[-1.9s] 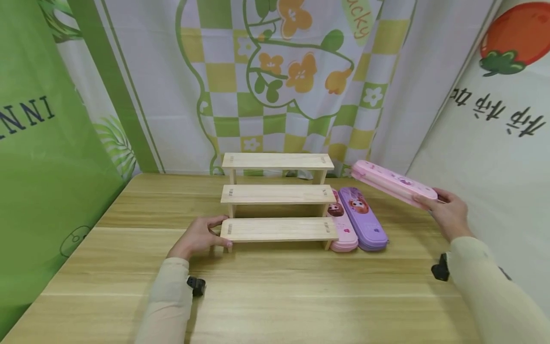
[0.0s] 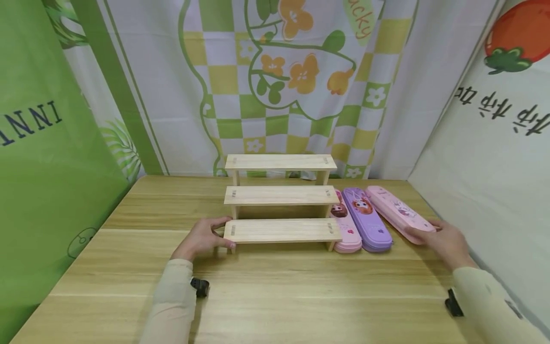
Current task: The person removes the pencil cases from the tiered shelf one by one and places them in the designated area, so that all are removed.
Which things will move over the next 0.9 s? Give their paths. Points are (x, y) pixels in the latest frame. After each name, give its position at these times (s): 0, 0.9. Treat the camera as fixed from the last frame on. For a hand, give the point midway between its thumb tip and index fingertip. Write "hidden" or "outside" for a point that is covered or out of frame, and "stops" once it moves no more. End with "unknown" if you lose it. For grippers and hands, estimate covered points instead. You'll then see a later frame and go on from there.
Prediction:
right hand: (421, 224) (405, 232)

